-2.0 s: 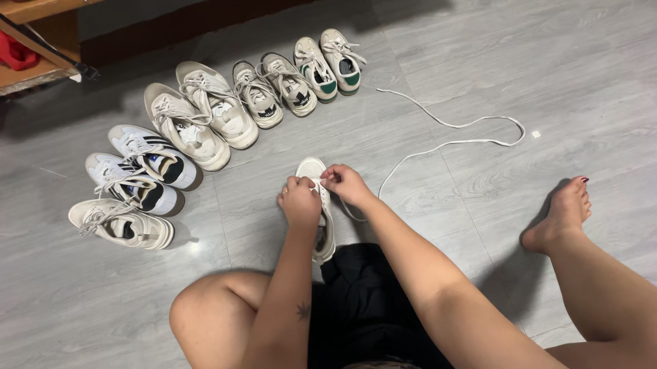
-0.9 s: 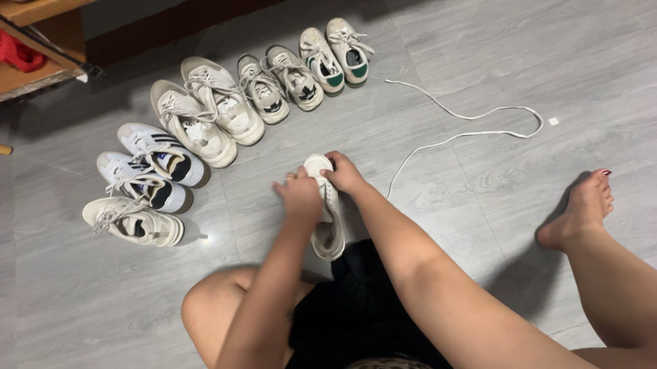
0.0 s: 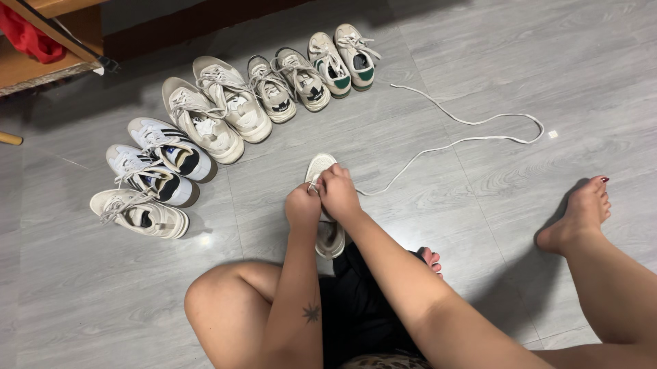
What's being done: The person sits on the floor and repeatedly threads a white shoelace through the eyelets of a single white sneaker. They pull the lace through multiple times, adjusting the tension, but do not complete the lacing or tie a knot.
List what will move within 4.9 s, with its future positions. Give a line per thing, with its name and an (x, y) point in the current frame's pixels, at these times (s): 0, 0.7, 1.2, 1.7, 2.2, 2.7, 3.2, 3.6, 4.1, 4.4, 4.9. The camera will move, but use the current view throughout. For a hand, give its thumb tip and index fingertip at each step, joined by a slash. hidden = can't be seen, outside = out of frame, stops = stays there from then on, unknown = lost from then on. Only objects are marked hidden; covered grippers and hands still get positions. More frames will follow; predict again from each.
white sneaker: (325, 208) (326, 206) (326, 205) (325, 205) (325, 205) (324, 204) (323, 202) (327, 204) (340, 200) (343, 202) (345, 206)
white shoelace: (467, 139) (471, 137) (472, 136) (470, 135) (467, 135) (468, 134) (466, 130) (469, 132) (371, 169) (322, 179) (313, 185)
left hand: (313, 187)/(312, 186) (313, 187)/(311, 181) (312, 187)/(311, 181) (312, 186)/(311, 180) (318, 187)/(312, 179) (318, 189)/(315, 179) (315, 175)/(315, 179) (302, 169)/(304, 172) (160, 160)/(161, 155) (51, 195)/(55, 193) (30, 206)/(38, 202)
right hand: (318, 185)/(321, 183) (322, 184)/(325, 183) (320, 185)/(321, 185) (321, 184)/(321, 185) (323, 183)/(323, 182) (322, 182)/(323, 180) (323, 178)/(328, 173) (325, 194)/(345, 174) (351, 188)/(354, 182) (353, 186)/(355, 181) (347, 188)/(353, 187)

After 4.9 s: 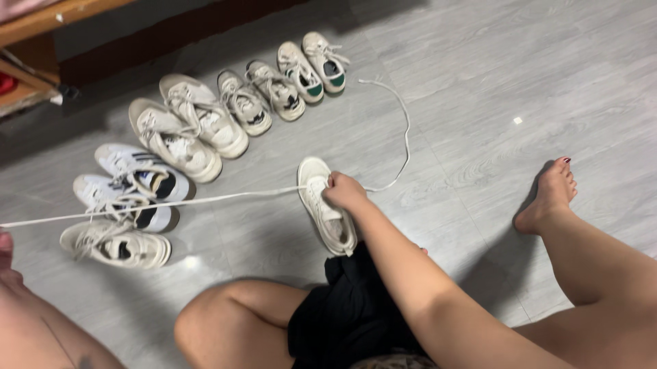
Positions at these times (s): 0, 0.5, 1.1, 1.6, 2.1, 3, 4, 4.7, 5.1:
white shoelace: (293, 189) (311, 188) (314, 165) (318, 183) (320, 177) (321, 173) (287, 217) (325, 171) (331, 184)
left hand: outside (50, 199)/(64, 194) (141, 189)/(154, 187) outside (209, 77)/(202, 72) (286, 181)/(292, 181) (307, 61)/(309, 44) (300, 203)/(296, 207) (176, 218)/(150, 218)
right hand: (326, 188)/(332, 186) (385, 121)/(378, 102) (385, 105)/(384, 105) outside unknown

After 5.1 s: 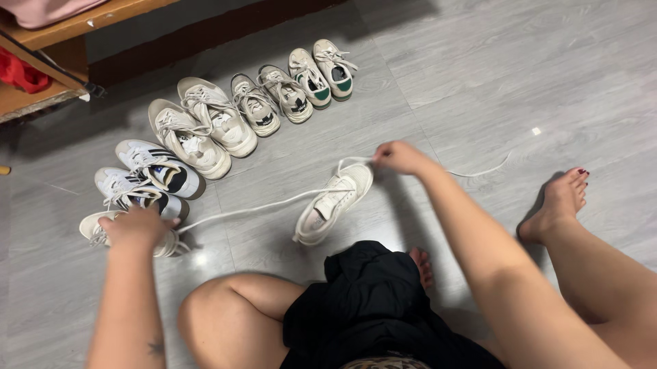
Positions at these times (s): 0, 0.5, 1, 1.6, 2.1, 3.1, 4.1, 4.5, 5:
white sneaker: (334, 203) (330, 199) (311, 202) (309, 206) (312, 224) (309, 204) stops
white shoelace: (334, 190) (332, 181) (301, 181) (307, 182) (309, 181) (263, 218) (271, 218) (298, 177) (316, 184)
left hand: (186, 214)/(163, 213) (322, 184)/(318, 177) (283, 191)/(289, 195) (279, 190)/(284, 196) (307, 137)/(310, 123) (304, 182)/(305, 179) (304, 188)/(303, 189) (304, 196)/(280, 175) (298, 196)/(269, 173)
right hand: (374, 165)/(374, 166) (342, 187)/(341, 194) (352, 175)/(354, 181) (501, 144)/(500, 151) (377, 142)/(365, 128) (309, 195)/(314, 182) (317, 190)/(312, 182) (330, 173)/(327, 173) (523, 130)/(523, 128)

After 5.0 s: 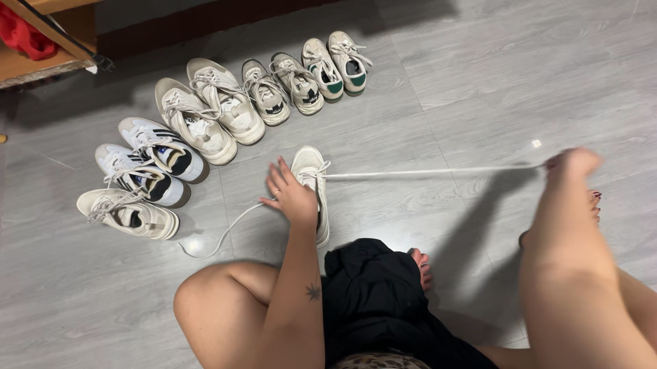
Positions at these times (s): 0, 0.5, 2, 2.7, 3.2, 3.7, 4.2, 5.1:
white sneaker: (317, 197) (317, 196) (332, 205) (352, 218) (352, 218) (352, 218) (352, 218) (343, 208)
white shoelace: (323, 176) (314, 174) (364, 183) (321, 187) (350, 190) (354, 211) (372, 180) (381, 189)
left hand: (307, 187)/(280, 161) (285, 188)/(280, 188) (313, 185)/(308, 185) (156, 137)/(158, 149) (298, 143)/(302, 145) (358, 170)/(354, 140) (316, 175)/(310, 166) (329, 190)/(330, 188)
right hand: (538, 140)/(537, 138) (331, 178)/(332, 175) (336, 197)/(334, 176) (323, 176)/(311, 149) (364, 134)/(358, 138) (379, 179)/(370, 161) (622, 77)/(619, 83) (344, 188)/(345, 189)

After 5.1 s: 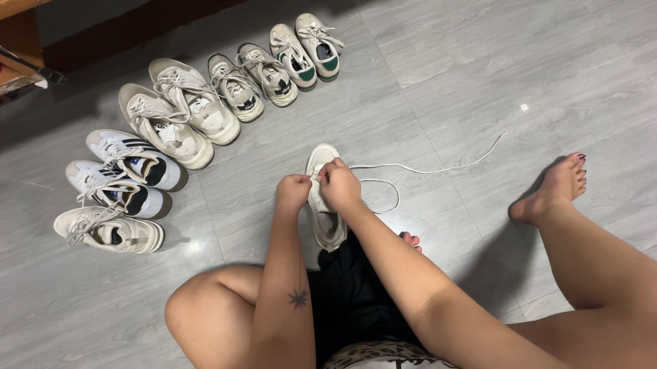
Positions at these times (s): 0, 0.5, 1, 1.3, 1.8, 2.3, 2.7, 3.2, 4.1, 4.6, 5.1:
white shoelace: (361, 174) (362, 172) (321, 177) (306, 176) (310, 170) (315, 172) (307, 174) (323, 175) (311, 180) (323, 180) (302, 181)
left hand: (309, 182)/(310, 179) (312, 178)/(309, 181) (252, 169)/(255, 172) (60, 260)/(53, 262) (221, 196)/(216, 181) (296, 188)/(299, 186) (267, 124)/(255, 150) (323, 153)/(306, 139) (209, 179)/(196, 164) (336, 159)/(339, 155) (309, 182)/(306, 182)
right hand: (321, 178)/(323, 179) (319, 181)/(321, 180) (324, 192)/(329, 174) (328, 186)/(331, 172) (333, 169)/(329, 155) (329, 166)/(333, 165) (314, 184)/(316, 184) (334, 161)/(344, 171) (421, 132)/(405, 129) (350, 148)/(342, 151) (319, 193)/(319, 175)

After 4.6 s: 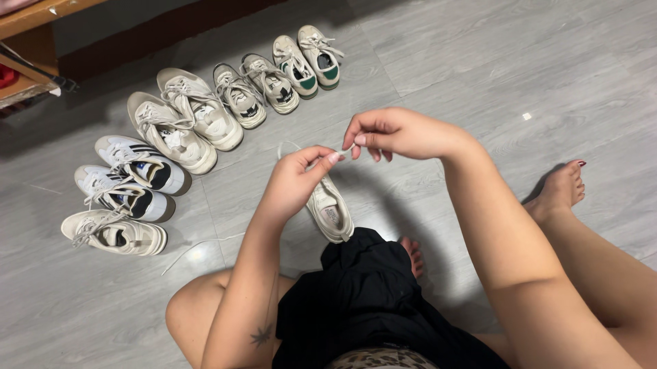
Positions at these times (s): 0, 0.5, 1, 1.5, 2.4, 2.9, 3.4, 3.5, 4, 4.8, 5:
white sneaker: (326, 202) (319, 197) (323, 192) (322, 193) (313, 201) (320, 199) (323, 192) (324, 192) (316, 191) stops
white shoelace: (324, 176) (304, 181) (284, 187) (282, 186) (312, 183) (311, 183) (319, 175) (320, 174) (313, 174) (321, 179) (327, 180)
left hand: (338, 157)/(340, 154) (312, 181)/(309, 181) (319, 180)/(316, 179) (321, 181)/(318, 179) (307, 193)/(284, 185) (280, 205)/(281, 207) (264, 191)/(260, 203) (258, 183)/(254, 198) (288, 166)/(289, 177) (282, 174)/(285, 164) (311, 171)/(306, 153)
right hand: (351, 146)/(343, 148) (321, 192)/(322, 175) (330, 176)/(326, 172) (330, 173)/(326, 174) (430, 137)/(434, 123) (328, 172)/(334, 177) (422, 144)/(435, 134) (419, 150)/(427, 128) (317, 199)/(299, 159) (359, 161)/(353, 151) (325, 171)/(316, 163)

